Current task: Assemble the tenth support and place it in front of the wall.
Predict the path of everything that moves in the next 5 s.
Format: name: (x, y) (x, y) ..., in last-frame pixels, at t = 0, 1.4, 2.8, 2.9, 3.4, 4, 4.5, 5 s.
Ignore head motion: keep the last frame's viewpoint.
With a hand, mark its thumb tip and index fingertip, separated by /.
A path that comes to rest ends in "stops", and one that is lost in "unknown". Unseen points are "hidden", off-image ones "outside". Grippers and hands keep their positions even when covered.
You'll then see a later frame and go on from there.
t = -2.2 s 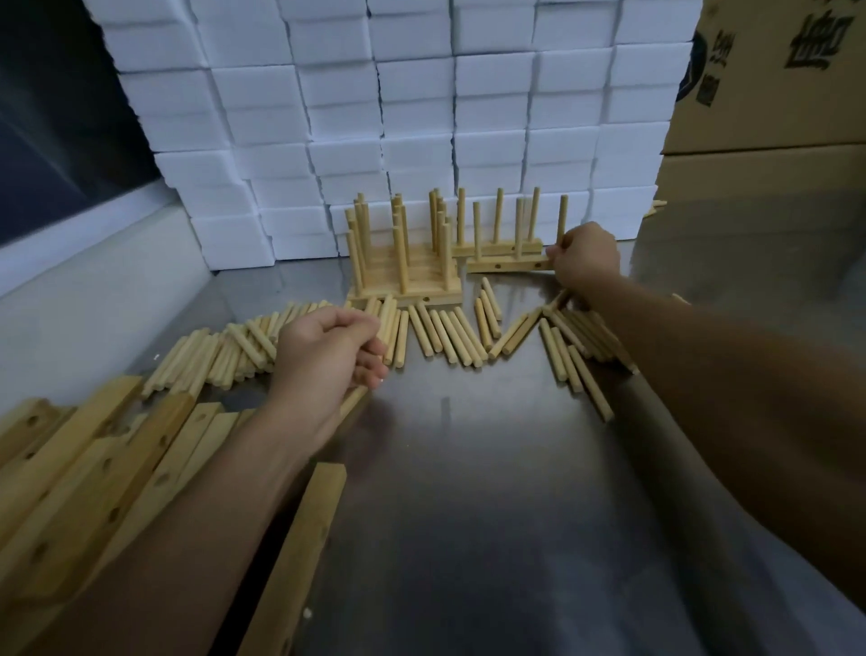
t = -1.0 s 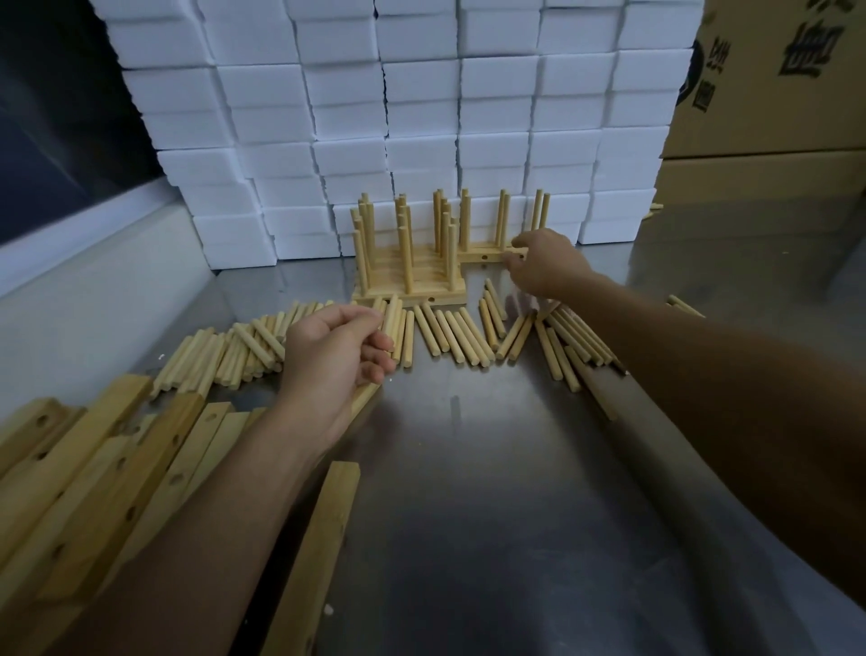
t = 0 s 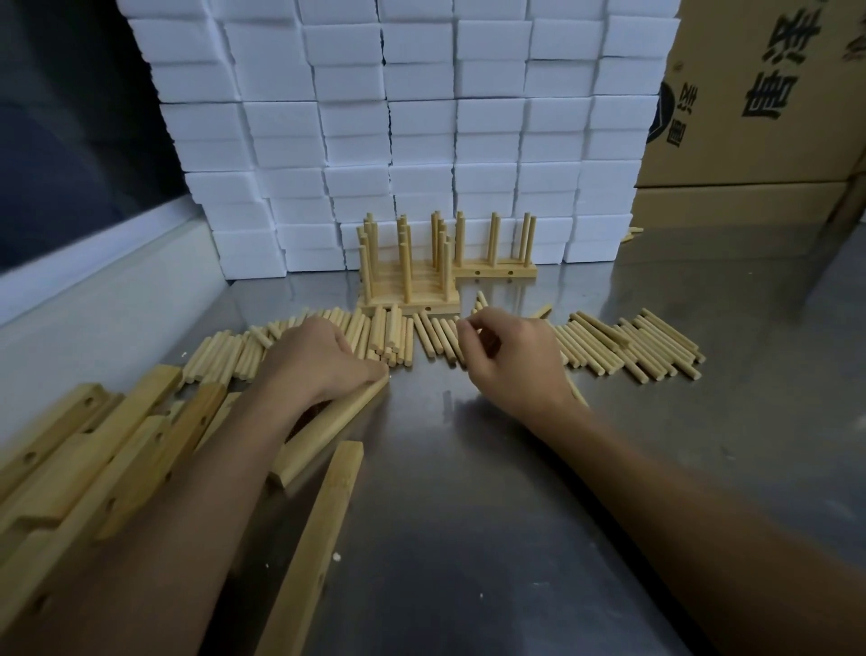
wooden bar with three holes: (329, 427) (428, 368) (414, 369) (413, 369) (403, 369) (380, 360) (396, 368) (401, 370)
wooden dowel: hidden hidden hidden hidden (444, 302) (435, 324) (461, 318) (476, 318)
left hand: (385, 365)/(349, 369) (430, 344)/(444, 320) (418, 356)/(427, 337) (418, 356)/(425, 337) (425, 338)/(425, 344) (406, 329)/(407, 334) (426, 338)/(427, 341) (433, 335)/(433, 341)
right hand: (461, 320)/(462, 334) (465, 317)/(468, 333) (486, 344)/(509, 354) (489, 338)/(511, 354) (478, 312)/(476, 318) (466, 322)/(464, 319) (450, 317)/(440, 328) (473, 301)/(451, 320)

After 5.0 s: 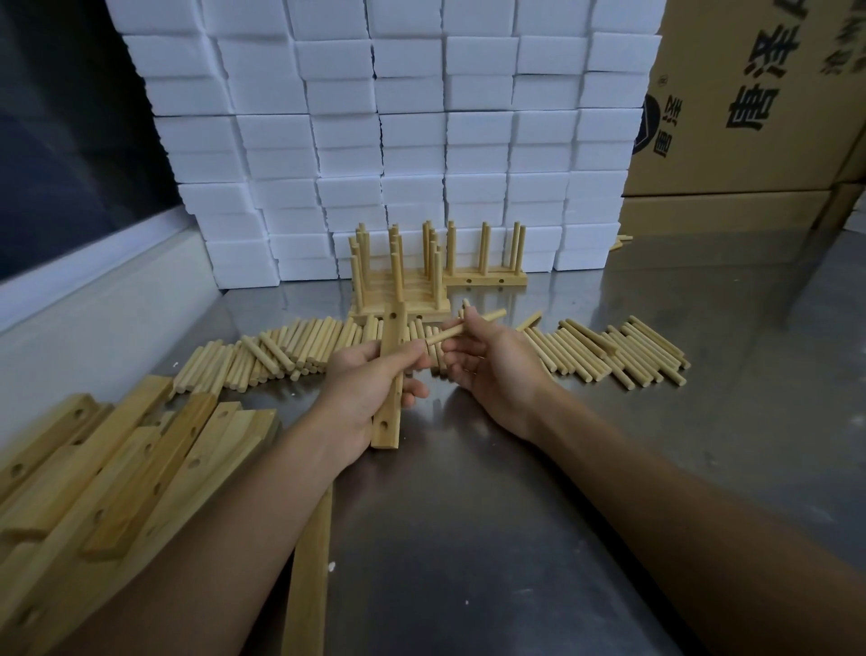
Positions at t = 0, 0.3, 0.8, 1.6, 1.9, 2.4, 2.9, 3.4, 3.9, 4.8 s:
wooden bar with three holes: (390, 379) (391, 377) (392, 377) (405, 377) (413, 372) (416, 360) (411, 369) (410, 376) (405, 393) (384, 379)
wooden dowel: (464, 327) (460, 326) (471, 324) (449, 329) (473, 338) (450, 331) (444, 325) (445, 319) (441, 300) (394, 288)
left hand: (422, 343)/(423, 349) (405, 337)/(416, 345) (404, 339)/(414, 345) (435, 351)/(433, 323) (435, 365)/(433, 321) (428, 367)/(442, 315) (427, 365)/(433, 322) (426, 367)/(436, 330) (424, 362)/(434, 371) (394, 338)/(407, 351)
right hand: (461, 310)/(440, 329) (461, 312)/(448, 320) (484, 305)/(454, 327) (438, 323)/(436, 316) (448, 331)/(454, 330) (453, 331)/(443, 338) (443, 327)/(449, 336) (444, 316)/(448, 331) (427, 315)/(427, 324) (518, 372)/(513, 370)

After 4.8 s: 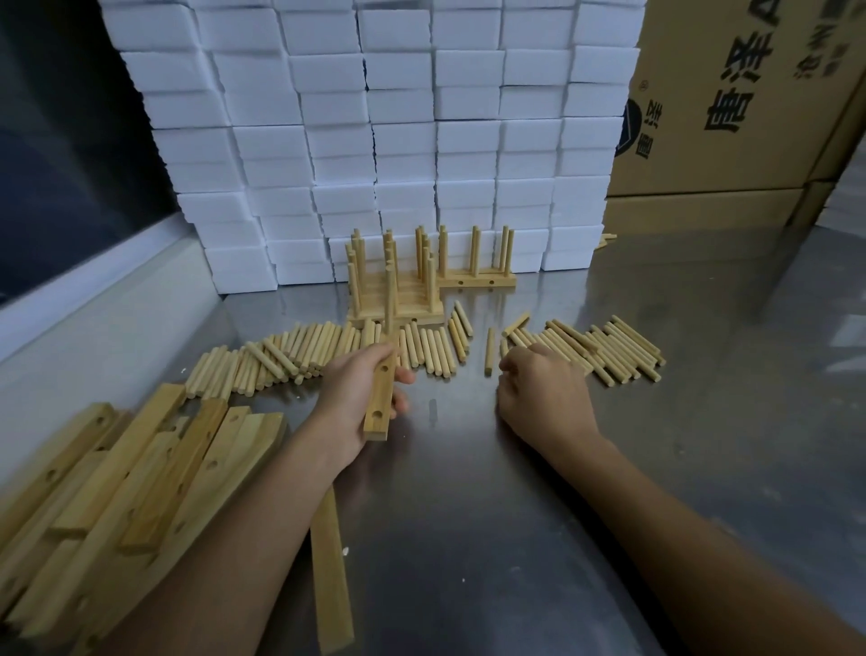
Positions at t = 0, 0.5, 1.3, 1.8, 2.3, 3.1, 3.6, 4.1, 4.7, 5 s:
wooden bar with three holes: (383, 381) (382, 383) (383, 380) (394, 381) (401, 386) (406, 393) (407, 393) (403, 392) stops
wooden dowel: hidden (496, 335) (476, 314) (483, 347) (447, 359) (409, 338) (413, 330) (402, 338) (392, 341) (396, 342)
left hand: (392, 343)/(404, 354) (391, 345)/(403, 355) (389, 343)/(403, 352) (401, 345)/(408, 359) (410, 349)/(418, 365) (389, 366)/(412, 371) (403, 361)/(414, 371) (388, 368)/(408, 368) stops
right hand: (507, 372)/(502, 370) (522, 346)/(519, 344) (474, 344)/(456, 330) (459, 340)/(443, 344) (437, 357)/(428, 362) (383, 345)/(402, 353) (393, 346)/(405, 349) (385, 352)/(412, 362) stops

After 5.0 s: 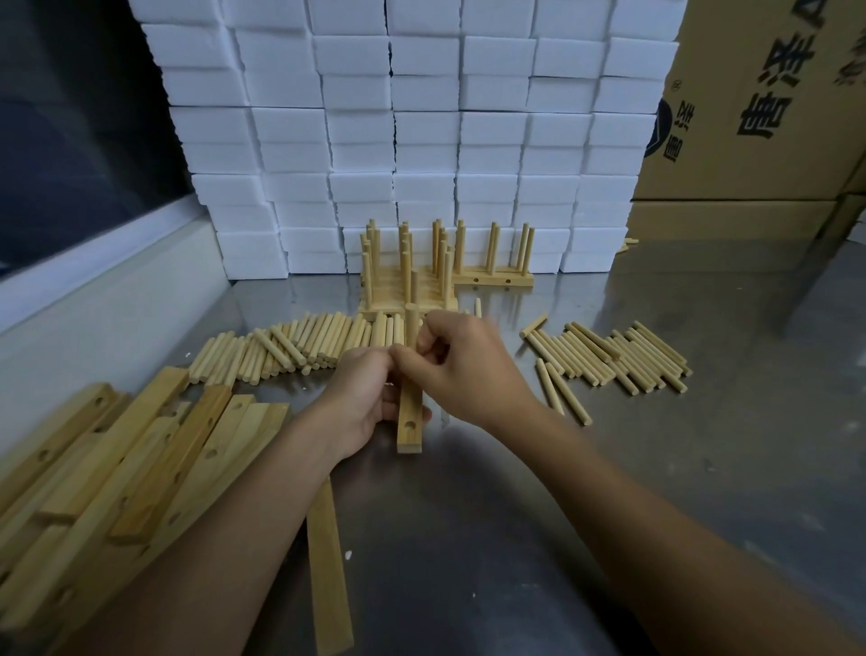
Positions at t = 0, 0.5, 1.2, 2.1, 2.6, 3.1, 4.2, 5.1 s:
wooden bar with three holes: (410, 391) (410, 391) (406, 379) (408, 377) (408, 376) (408, 375) (397, 371) (400, 374)
wooden dowel: (413, 296) (407, 296) (396, 284) (402, 280) (401, 279) (400, 278) (381, 289) (377, 290)
wooden dowel: (410, 335) (410, 336) (401, 329) (404, 326) (404, 325) (404, 324) (393, 312) (392, 314)
wooden dowel: (549, 387) (549, 387) (549, 387) (497, 323) (493, 315) (491, 308) (436, 323) (408, 340)
left hand: (396, 366)/(424, 368) (392, 369)/(421, 367) (403, 344)/(417, 356) (405, 341)/(420, 354) (405, 340)/(420, 353) (405, 340)/(418, 354) (386, 338)/(406, 345) (389, 334)/(417, 346)
right hand: (397, 346)/(425, 362) (394, 347)/(418, 360) (510, 358)/(529, 346) (480, 309)/(497, 340) (479, 303)/(487, 337) (486, 306)/(474, 306) (431, 330)/(423, 307) (404, 355)/(397, 344)

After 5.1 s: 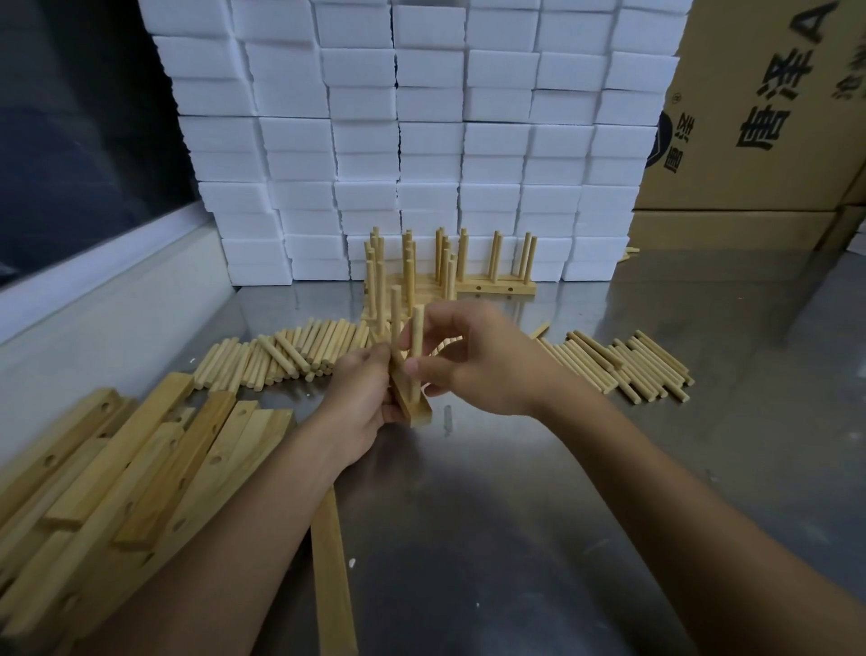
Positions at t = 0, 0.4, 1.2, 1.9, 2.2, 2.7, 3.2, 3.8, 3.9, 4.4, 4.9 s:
wooden bar with three holes: (403, 381) (403, 386) (402, 390) (395, 369) (399, 368) (396, 355) (494, 320) (522, 298) (521, 295) (497, 296) (491, 294)
wooden dowel: (382, 298) (381, 299) (379, 301) (359, 298) (356, 299) (346, 299) (455, 274) (488, 263) (487, 261) (466, 264) (465, 263)
wooden dowel: (396, 322) (396, 326) (390, 329) (392, 318) (397, 316) (397, 308) (501, 280) (527, 266) (524, 264) (501, 267) (500, 266)
wooden dowel: (415, 349) (417, 359) (407, 363) (435, 338) (448, 336) (451, 317) (552, 291) (566, 271) (563, 269) (537, 269) (535, 264)
left hand: (393, 342)/(421, 354) (395, 345)/(416, 356) (394, 359)/(419, 357) (383, 340)/(407, 353) (385, 342)/(406, 355) (388, 333)/(408, 344) (406, 342)/(402, 349) (408, 349)/(410, 351) stops
right hand: (408, 362)/(402, 352) (399, 377)/(423, 371) (400, 379)/(396, 373) (421, 352)/(421, 348) (416, 345)/(456, 349) (430, 364)/(435, 350) (532, 325)/(535, 331) (556, 302)/(560, 309) (555, 299)/(558, 307) (537, 299)/(539, 295) (521, 299)/(519, 298)

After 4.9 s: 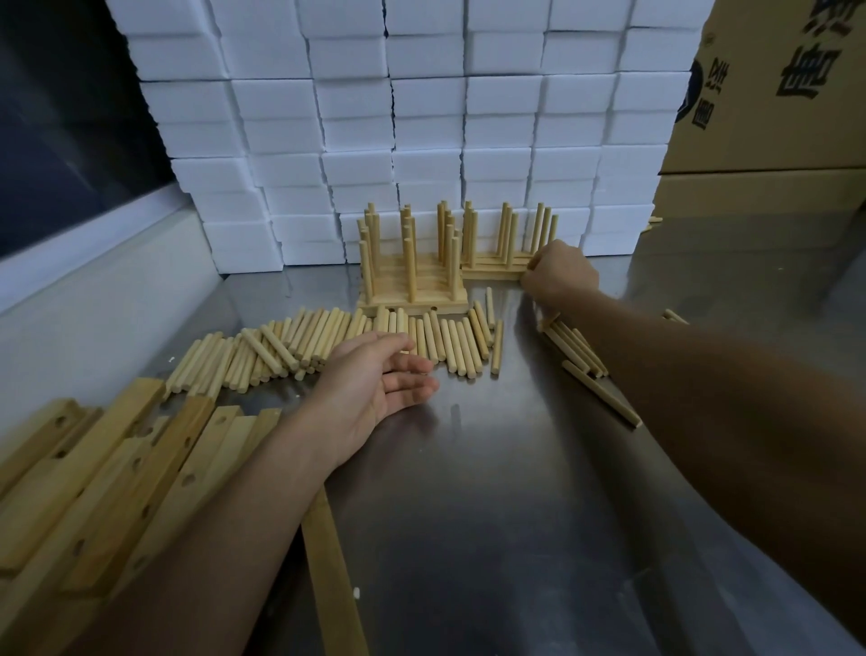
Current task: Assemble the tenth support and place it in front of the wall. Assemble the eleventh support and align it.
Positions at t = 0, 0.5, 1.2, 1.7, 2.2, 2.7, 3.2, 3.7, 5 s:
wooden bar with three holes: (329, 572) (329, 572) (329, 572) (329, 572) (363, 478) (346, 464) (390, 392) (384, 401) (395, 383)
left hand: (408, 337)/(415, 344) (408, 337)/(415, 344) (403, 330)/(409, 335) (347, 442)/(327, 416) (375, 373)/(359, 362) (386, 413)/(366, 418) (407, 339)/(426, 352) (397, 311)/(410, 353) (403, 333)/(420, 336)
right hand: (534, 279)/(532, 277) (525, 280)/(530, 275) (493, 289)/(491, 278) (496, 320)/(489, 316) (497, 320)/(490, 317) (497, 320)/(489, 317) (499, 320)/(491, 316) (504, 319)/(497, 315) (512, 337)/(528, 353)

